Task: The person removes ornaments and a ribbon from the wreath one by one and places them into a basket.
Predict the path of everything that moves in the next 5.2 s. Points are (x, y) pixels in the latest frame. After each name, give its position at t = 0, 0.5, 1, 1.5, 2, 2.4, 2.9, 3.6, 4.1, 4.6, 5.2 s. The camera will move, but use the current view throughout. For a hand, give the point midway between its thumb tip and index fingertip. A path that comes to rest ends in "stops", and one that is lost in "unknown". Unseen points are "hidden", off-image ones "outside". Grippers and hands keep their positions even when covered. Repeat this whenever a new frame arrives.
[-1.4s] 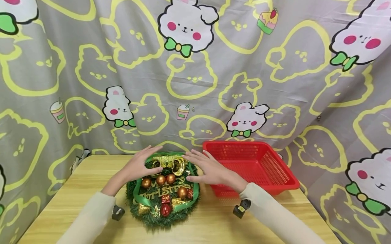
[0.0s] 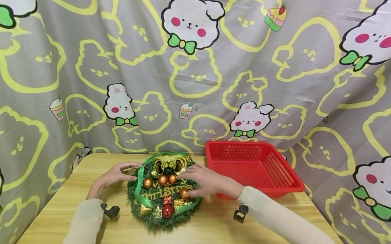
orange-gold ball ornament: (185, 194) (185, 194) (185, 194) (185, 193) (185, 193) (184, 192) (184, 190) (197, 170) (218, 152) (223, 152) (221, 154)
right hand: (180, 188) (180, 193) (182, 195) (182, 196) (184, 196) (183, 195) (183, 193) (196, 172) (219, 155) (224, 154) (221, 157)

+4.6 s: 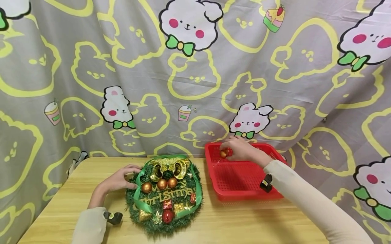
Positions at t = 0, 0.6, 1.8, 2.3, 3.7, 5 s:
orange-gold ball ornament: (223, 154) (220, 156) (217, 163) (218, 163) (214, 165) (214, 165)
right hand: (224, 155) (220, 159) (219, 166) (219, 166) (212, 152) (170, 175)

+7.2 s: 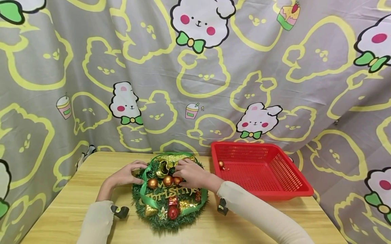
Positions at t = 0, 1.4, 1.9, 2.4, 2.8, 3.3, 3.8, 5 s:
orange-gold ball ornament: (178, 180) (177, 179) (178, 177) (179, 176) (179, 175) (180, 172) (183, 164) (212, 143)
left hand: (146, 176) (142, 179) (139, 181) (140, 180) (137, 183) stops
right hand: (176, 182) (177, 181) (177, 180) (177, 178) (177, 177) (178, 175) (182, 167) (212, 145)

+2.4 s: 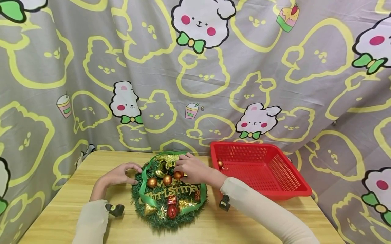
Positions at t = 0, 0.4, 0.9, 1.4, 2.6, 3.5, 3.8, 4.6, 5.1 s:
orange-gold ball ornament: (178, 175) (178, 174) (179, 171) (183, 164) (212, 143) (234, 149) (232, 153) (228, 160) (227, 162)
right hand: (177, 177) (177, 177) (178, 174) (182, 166) (212, 145) (234, 150) (232, 154) (229, 161) (228, 163)

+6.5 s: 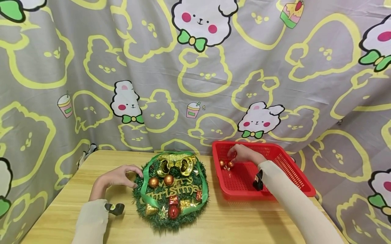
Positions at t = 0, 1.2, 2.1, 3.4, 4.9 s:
orange-gold ball ornament: (169, 180) (169, 180) (169, 180) (169, 181) (177, 180)
right hand: (231, 161) (196, 158) (171, 179) (167, 183) (175, 183)

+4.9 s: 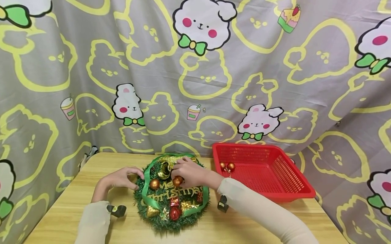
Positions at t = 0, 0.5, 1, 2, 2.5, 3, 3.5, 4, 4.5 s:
orange-gold ball ornament: (178, 181) (186, 172) (204, 159) (233, 147) (240, 148) (240, 155) (237, 158) (237, 161) (240, 167)
right hand: (176, 184) (186, 174) (204, 161) (235, 149) (242, 151) (240, 158) (238, 161) stops

